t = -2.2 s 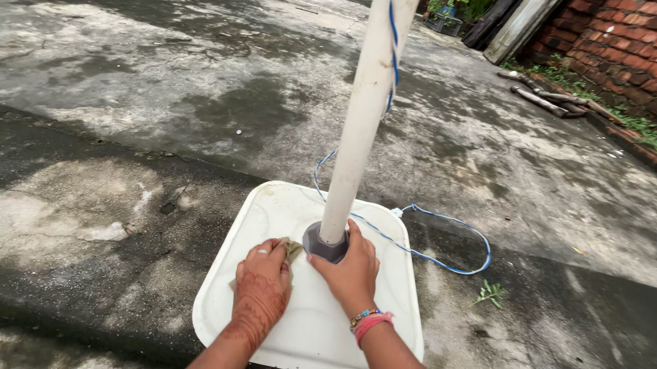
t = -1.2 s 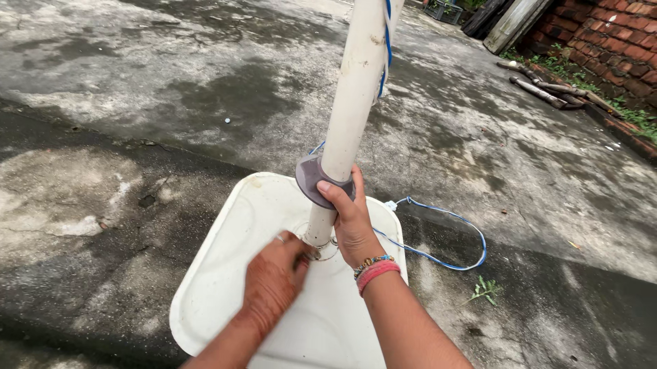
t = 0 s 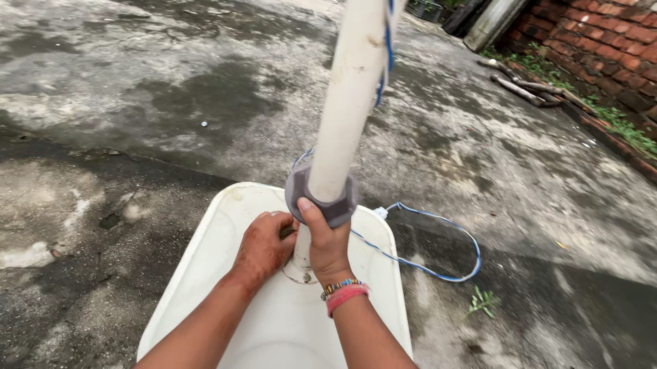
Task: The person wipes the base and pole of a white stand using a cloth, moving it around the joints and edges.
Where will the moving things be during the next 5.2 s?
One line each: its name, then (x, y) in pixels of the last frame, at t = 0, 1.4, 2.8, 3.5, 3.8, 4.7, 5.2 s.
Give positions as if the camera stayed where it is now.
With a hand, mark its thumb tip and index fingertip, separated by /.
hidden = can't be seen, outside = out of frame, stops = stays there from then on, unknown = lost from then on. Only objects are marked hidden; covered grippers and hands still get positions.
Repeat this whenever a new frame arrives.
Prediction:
olive-green cloth: (286, 234) hidden (296, 242) (299, 238) (297, 240) (289, 246) (286, 252)
left hand: (295, 227)/(296, 224) (276, 247)/(288, 238) (280, 258)/(296, 243) (279, 249)/(297, 238) (312, 238)/(317, 237) (287, 243)/(300, 238) (287, 249)/(297, 241)
right hand: (306, 202)/(313, 180) (293, 200)/(297, 180) (322, 199)/(314, 210) (317, 199)/(306, 217) (315, 201)/(306, 213) (319, 206)/(310, 217) (316, 206)/(309, 216)

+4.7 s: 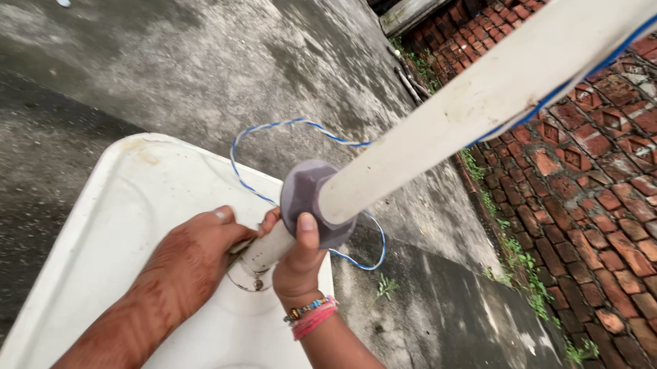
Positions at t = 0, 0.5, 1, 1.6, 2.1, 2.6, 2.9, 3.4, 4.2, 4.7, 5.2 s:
olive-green cloth: (238, 249) (230, 255) (236, 245) (227, 258) (222, 263) (224, 256) (237, 242) hidden hidden (220, 270) (236, 288)
left hand: (236, 244)/(255, 240) (234, 252)/(248, 241) (222, 245)/(237, 242) (214, 261)/(232, 255) (214, 256)/(231, 250) (216, 257)/(232, 251) (220, 243)/(233, 242) (250, 220)/(254, 228) (248, 232)/(252, 232) (204, 304)/(213, 267) (226, 316)/(238, 285)
right hand: (307, 217)/(278, 218) (304, 217)/(279, 217) (300, 218)/(274, 216) (297, 219)/(278, 209) (296, 222)/(283, 205) (296, 214)/(282, 203) (296, 214)/(283, 202) (295, 213)/(281, 201) (295, 218)/(281, 205) (289, 224)/(280, 205) (286, 216)/(286, 195)

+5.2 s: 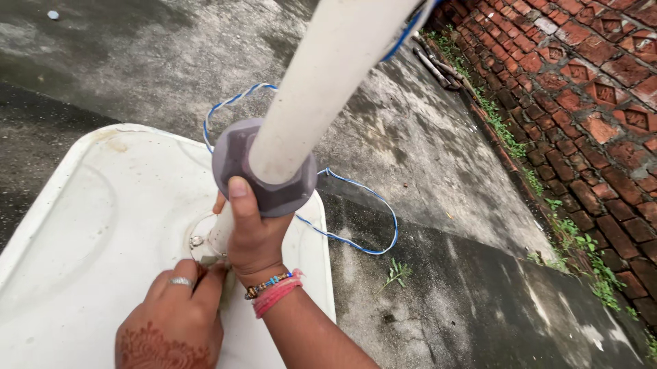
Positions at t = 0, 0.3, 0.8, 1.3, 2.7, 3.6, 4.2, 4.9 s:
olive-green cloth: (215, 264) (180, 220) (210, 221) (206, 234) hidden (238, 231) (211, 267) (194, 206)
grey plastic pole collar: (264, 168) (266, 171) (260, 169) (260, 164) (261, 173) (266, 177) (249, 225) (233, 245)
left hand: (206, 291)/(217, 261) (177, 224)/(174, 209) (203, 210)/(206, 214) (199, 230)/(208, 220) (216, 236)/(210, 197) (252, 225)/(218, 196) (204, 282)/(202, 255) (204, 210)/(211, 182)
right hand: (235, 178)/(241, 160) (236, 181)/(243, 163) (231, 182)/(243, 154) (231, 178)/(244, 152) (221, 211)/(232, 170) (225, 212)/(237, 160) (233, 261)/(251, 221) (206, 259)/(243, 197)

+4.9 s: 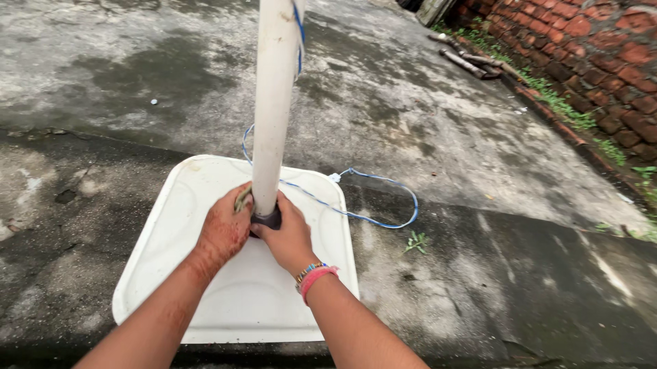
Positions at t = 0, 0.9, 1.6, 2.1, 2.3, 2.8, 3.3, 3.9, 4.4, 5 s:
olive-green cloth: (242, 200) (239, 221) (271, 258) (284, 206) (285, 208) (279, 211) (281, 214) (282, 226) (280, 236) (279, 231)
left hand: (247, 200)/(251, 186) (233, 230)/(245, 203) (273, 264)/(261, 235) (272, 229)/(251, 196) (271, 233)/(251, 199) (267, 235)/(247, 207) (266, 231)/(247, 201) (267, 234)/(249, 205) (268, 235)/(249, 206) (259, 237)/(250, 199)
right hand: (253, 231)/(271, 193) (253, 236)/(282, 210) (287, 254)/(263, 252) (288, 209)/(278, 200) (289, 218)/(282, 208) (287, 219)/(274, 203) (286, 220)/(281, 213) (288, 236)/(284, 218) (285, 253)/(283, 233) (281, 242)/(278, 235)

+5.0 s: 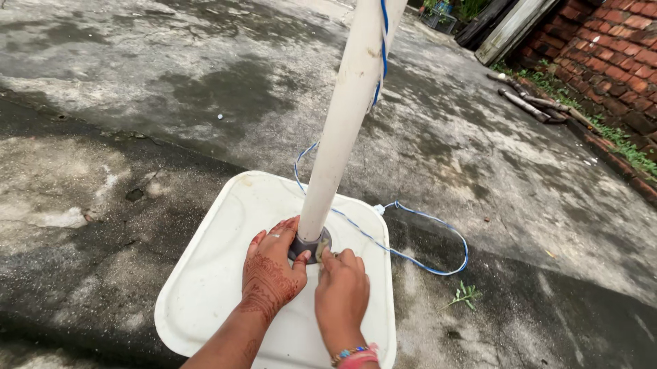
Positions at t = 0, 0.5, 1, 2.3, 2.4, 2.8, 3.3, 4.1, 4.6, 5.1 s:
olive-green cloth: (322, 251) (325, 245) (328, 240) (305, 251) (306, 256) (303, 253) (329, 241) (232, 251) (290, 242) (285, 248)
left hand: (303, 255)/(298, 215) (303, 255)/(298, 215) (301, 252)/(297, 213) (283, 250)/(296, 220) (283, 249)/(295, 217) (278, 252)/(299, 219) (281, 247)/(297, 220) (223, 240)/(220, 230) (290, 286)/(291, 248) (292, 289)/(293, 250)
right hand: (324, 264)/(321, 255) (324, 247)/(322, 230) (336, 239)/(328, 232) (313, 278)/(297, 247) (314, 283)/(298, 253) (319, 283)/(295, 257) (334, 248)/(331, 239) (317, 265)/(324, 238) (310, 255)/(327, 227) (309, 254)/(325, 225)

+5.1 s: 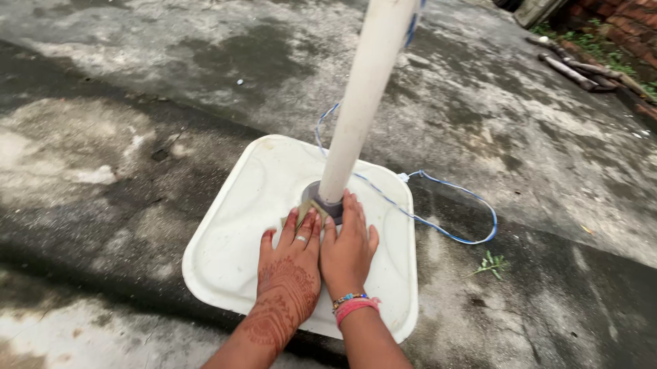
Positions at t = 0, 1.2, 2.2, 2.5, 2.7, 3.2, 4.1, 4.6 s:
olive-green cloth: (306, 213) (300, 205) (302, 230) (295, 216) (297, 216) (298, 200) (271, 218) (338, 176)
left hand: (312, 253)/(314, 216) (302, 219)/(309, 189) (301, 230)/(309, 196) (306, 181)/(316, 184) (309, 173)/(321, 180) (306, 196)/(310, 181) (266, 200)/(281, 185) (301, 119)/(341, 113)
right hand: (329, 220)/(346, 191) (322, 222)/(347, 194) (315, 211)/(349, 192) (319, 206)/(344, 188) (318, 205)/(342, 189) (319, 206)/(342, 189) (318, 206)/(347, 188) (318, 214)/(337, 217)

